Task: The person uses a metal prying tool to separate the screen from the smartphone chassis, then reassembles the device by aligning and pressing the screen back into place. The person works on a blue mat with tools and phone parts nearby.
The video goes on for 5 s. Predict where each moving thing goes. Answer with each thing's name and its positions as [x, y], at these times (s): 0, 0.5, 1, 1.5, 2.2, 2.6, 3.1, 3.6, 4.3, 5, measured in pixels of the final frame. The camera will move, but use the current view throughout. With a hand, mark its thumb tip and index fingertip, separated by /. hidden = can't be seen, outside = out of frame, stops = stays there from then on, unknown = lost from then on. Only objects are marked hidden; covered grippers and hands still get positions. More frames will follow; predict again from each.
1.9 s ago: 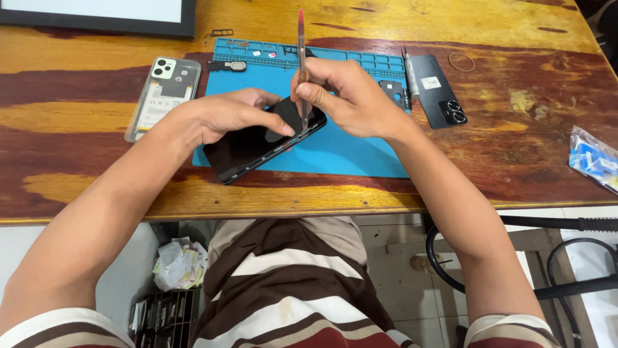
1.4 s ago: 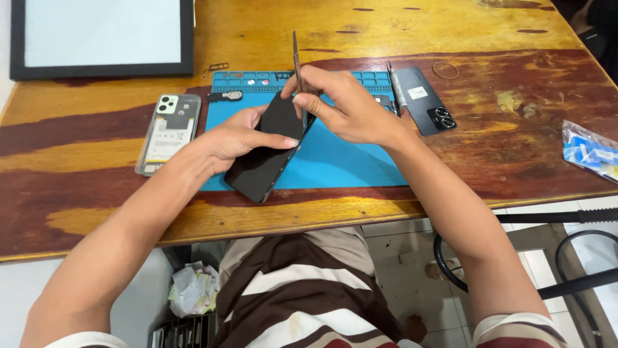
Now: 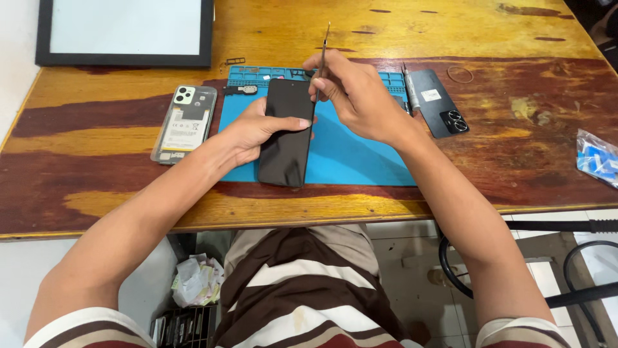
black smartphone with exposed battery: [287, 133] [285, 133] [285, 132] [284, 130] [289, 139] [290, 143] [267, 105] [245, 85] [263, 94] [282, 79]
metal prying tool: [322, 66] [309, 78] [313, 75] [359, 36] [316, 72] [322, 73] [302, 114] [283, 126] [298, 113] [314, 77]
left hand: [306, 123]/[309, 105] [304, 116]/[305, 108] [304, 114]/[306, 107] [302, 112]/[305, 100] [305, 121]/[313, 108] [308, 124]/[316, 116] [275, 81]/[281, 70] [247, 60]/[248, 43] [271, 76]/[273, 62] [285, 89]/[290, 83]
right hand: [317, 81]/[311, 68] [308, 92]/[296, 70] [310, 88]/[303, 68] [349, 45]/[342, 40] [312, 77]/[325, 106] [313, 83]/[318, 108] [278, 136]/[307, 143] [271, 134]/[294, 153] [281, 120]/[304, 134] [302, 84]/[308, 103]

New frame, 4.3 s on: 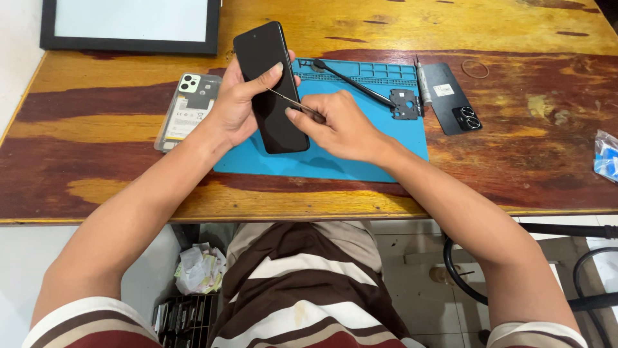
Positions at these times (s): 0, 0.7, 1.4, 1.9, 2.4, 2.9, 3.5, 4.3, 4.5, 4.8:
black smartphone with exposed battery: [271, 87] [291, 72] [269, 48] [270, 36] [275, 37] [253, 65] [270, 54] [266, 69] [259, 69] [258, 61]
metal prying tool: [306, 108] [323, 72] [330, 74] [322, 92] [330, 95] [309, 125] [313, 125] [287, 145] [290, 140] [288, 133]
left hand: [280, 69]/[282, 54] [294, 83]/[299, 77] [275, 63]/[275, 46] [280, 60]/[277, 42] [285, 59]/[278, 40] [279, 73]/[269, 57] [246, 36]/[274, 64] [236, 43]/[270, 44] [220, 37]/[260, 42] [226, 43]/[264, 53]
right hand: [289, 115]/[312, 130] [311, 78]/[317, 99] [307, 82]/[315, 107] [297, 100]/[307, 122] [296, 95]/[317, 114] [289, 113]/[283, 84] [295, 106]/[289, 82] [274, 135]/[292, 140] [276, 130]/[295, 137] [266, 134]/[286, 133]

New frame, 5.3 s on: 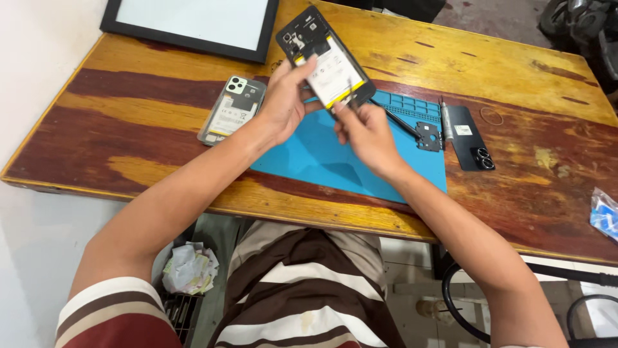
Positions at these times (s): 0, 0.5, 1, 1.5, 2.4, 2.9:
black smartphone with exposed battery: [325, 62] [320, 65] [326, 61] [353, 71] [345, 65] [347, 59]
metal prying tool: [353, 102] [357, 100] [375, 96] [411, 73] [398, 88] [407, 105]
left hand: [309, 60]/[317, 59] [320, 70]/[314, 61] [308, 46]/[322, 59] [328, 73]/[320, 62] [321, 61]/[312, 55] [318, 71]/[311, 20]
right hand: [336, 104]/[336, 130] [345, 99]/[340, 124] [362, 90]/[364, 112] [403, 68]/[411, 100] [392, 81]/[389, 64] [395, 80]/[389, 64]

